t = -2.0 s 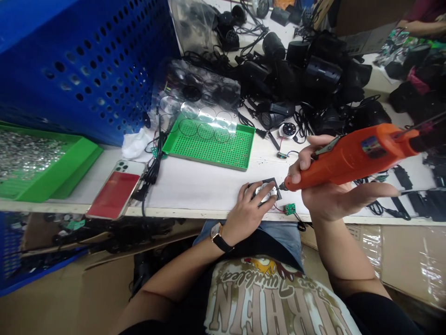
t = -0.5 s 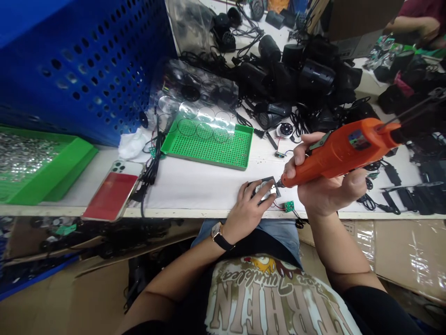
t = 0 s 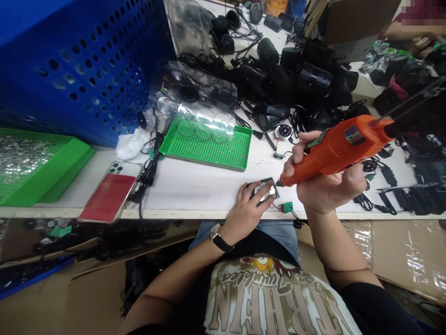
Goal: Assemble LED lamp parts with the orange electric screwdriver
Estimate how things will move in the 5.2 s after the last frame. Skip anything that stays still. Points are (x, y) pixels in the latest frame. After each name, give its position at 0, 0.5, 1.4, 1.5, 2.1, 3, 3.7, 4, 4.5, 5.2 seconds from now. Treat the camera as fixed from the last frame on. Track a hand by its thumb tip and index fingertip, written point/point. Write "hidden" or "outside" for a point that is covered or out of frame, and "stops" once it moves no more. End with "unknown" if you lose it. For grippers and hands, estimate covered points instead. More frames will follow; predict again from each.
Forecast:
orange electric screwdriver: (336, 151) (340, 149) (340, 146) (336, 145) (342, 140) (344, 162) (346, 158) (343, 160) (346, 156) (379, 173)
left hand: (263, 206)/(274, 197) (262, 205)/(273, 197) (263, 204)/(275, 196) (263, 204)/(275, 196) (263, 201)/(274, 197) (261, 203)/(275, 194) (262, 203)/(275, 195) (263, 203)/(275, 195) (264, 203)/(275, 196) (274, 197)/(273, 196)
right hand: (361, 164)/(307, 140) (356, 164)/(310, 135) (323, 158)/(319, 129) (312, 158)/(318, 130) (342, 146)/(325, 126) (293, 167)/(293, 163) (293, 167)/(293, 159) (292, 167)/(294, 163) (301, 162)/(302, 156) (336, 170)/(329, 156)

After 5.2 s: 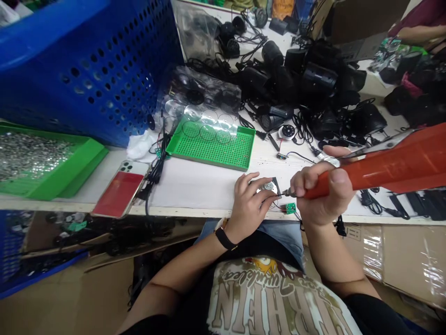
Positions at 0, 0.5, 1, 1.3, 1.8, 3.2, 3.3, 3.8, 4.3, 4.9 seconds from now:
orange electric screwdriver: (380, 169) (350, 158) (349, 156) (370, 152) (339, 167) (329, 158) (328, 157) (327, 160) (324, 162) (323, 146)
left hand: (275, 196)/(274, 195) (268, 198)/(275, 195) (267, 201)/(275, 194) (267, 200)/(272, 196) (260, 207)/(267, 202) stops
right hand: (335, 167)/(329, 153) (297, 163)/(299, 163) (289, 163)/(292, 159) (316, 157)/(315, 157) (279, 175)/(282, 163) (272, 171)/(276, 165) (272, 170)/(276, 166) (268, 170)/(275, 165) (269, 170)/(277, 160) (275, 160)/(280, 157)

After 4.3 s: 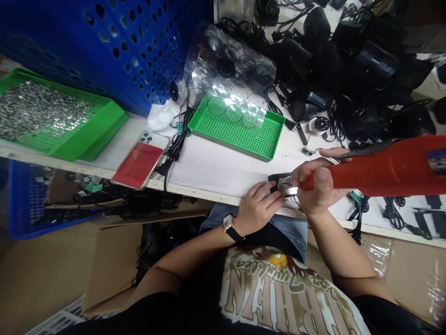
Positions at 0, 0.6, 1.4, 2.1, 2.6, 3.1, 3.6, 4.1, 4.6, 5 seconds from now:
orange electric screwdriver: (383, 169) (382, 150) (412, 117) (393, 115) (359, 88) (386, 60) (398, 120) outside (413, 123) (416, 212)
left hand: (279, 201)/(285, 199) (282, 200)/(286, 199) (270, 149)/(270, 153) (261, 171)/(262, 174) (291, 188)/(294, 172) (249, 175)/(248, 168) (256, 165)/(253, 162) (261, 175)/(259, 177) (271, 190)/(276, 185) (287, 218)/(285, 209)
right hand: (318, 168)/(326, 158) (327, 158)/(326, 155) (361, 126)/(369, 118) (346, 153)/(383, 124) (294, 196)/(299, 178) (334, 122)/(385, 87) (337, 133)/(347, 116) (377, 146)/(381, 121) outside/(420, 93) (373, 216)/(365, 190)

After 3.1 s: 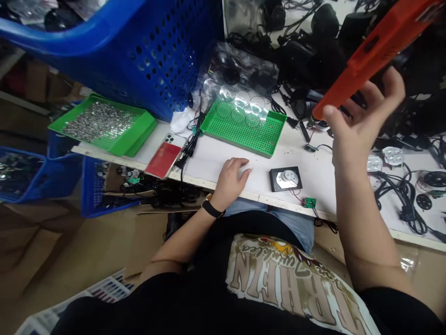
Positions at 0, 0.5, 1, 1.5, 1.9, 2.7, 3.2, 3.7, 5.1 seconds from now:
orange electric screwdriver: (373, 54) (374, 112) (430, 123) (390, 114) (385, 199) (394, 223) (419, 198) (425, 157) hidden
left hand: (250, 170)/(250, 164) (259, 162)/(256, 159) (260, 170)/(258, 171) (266, 182)/(272, 178) (281, 209)/(281, 201) (287, 209)/(280, 194) (260, 159)/(254, 156) (264, 162)/(266, 160) (283, 194)/(290, 188)
right hand: (323, 118)/(373, 80) (314, 127)/(325, 111) (346, 137)/(355, 114) (423, 110)/(390, 85) (341, 201)/(338, 178) (348, 219)/(341, 190) (409, 192)/(399, 168) (364, 159)/(363, 145) unknown

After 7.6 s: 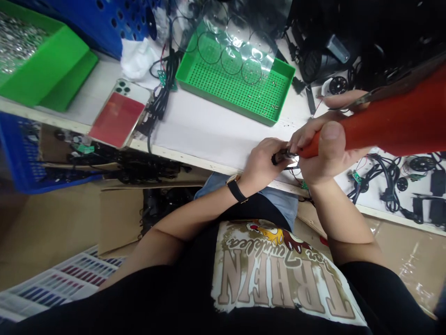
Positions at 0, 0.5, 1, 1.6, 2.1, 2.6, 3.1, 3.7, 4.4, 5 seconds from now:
orange electric screwdriver: (383, 123) (394, 114) (408, 134) (406, 140) (387, 115) outside outside (413, 58) hidden outside
white LED plate with clear lens: (290, 157) (289, 158) (290, 158) (290, 159) (291, 159) (293, 158) (302, 161) (302, 161) (302, 161) (293, 158)
black rectangular holder block: (283, 157) (282, 159) (283, 158) (282, 159) (279, 163) (297, 160) (311, 160) (311, 160) (311, 160) (297, 160)
left hand: (289, 158)/(288, 152) (290, 158)/(288, 153) (290, 159)/(293, 151) (290, 158)/(293, 151) (290, 155)/(289, 151) (289, 159)/(292, 149) (308, 144)/(308, 130) (322, 158)/(317, 148) (310, 150)/(306, 155) (293, 161)/(296, 147)
right hand: (320, 127)/(320, 107) (325, 125)/(336, 99) (326, 136)/(332, 121) (330, 137)/(333, 134) (304, 133)/(315, 106) (413, 90)/(404, 78) (405, 43)/(391, 45) (372, 60)/(364, 64) outside (435, 132)/(425, 116)

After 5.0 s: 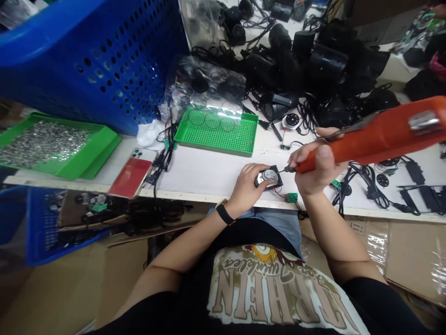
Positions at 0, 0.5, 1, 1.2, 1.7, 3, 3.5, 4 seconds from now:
orange electric screwdriver: (373, 137) (340, 129) (315, 122) (353, 118) (338, 114) (340, 88) (305, 64) (305, 64)
white LED plate with clear lens: (268, 177) (269, 177) (267, 176) (267, 177) (270, 174) (263, 200) (258, 190) (272, 179)
left hand: (273, 180)/(271, 168) (272, 179)/(271, 170) (272, 179)/(270, 171) (272, 178)/(271, 169) (275, 178)/(271, 168) (259, 194)/(263, 183) (254, 190)/(257, 173) (264, 192)/(270, 173)
right hand: (324, 143)/(321, 135) (294, 147)/(292, 146) (278, 146)/(279, 142) (313, 132)/(308, 129) (294, 137)/(292, 136) (307, 130)/(334, 102) (269, 200)/(277, 179) (275, 182)/(281, 176)

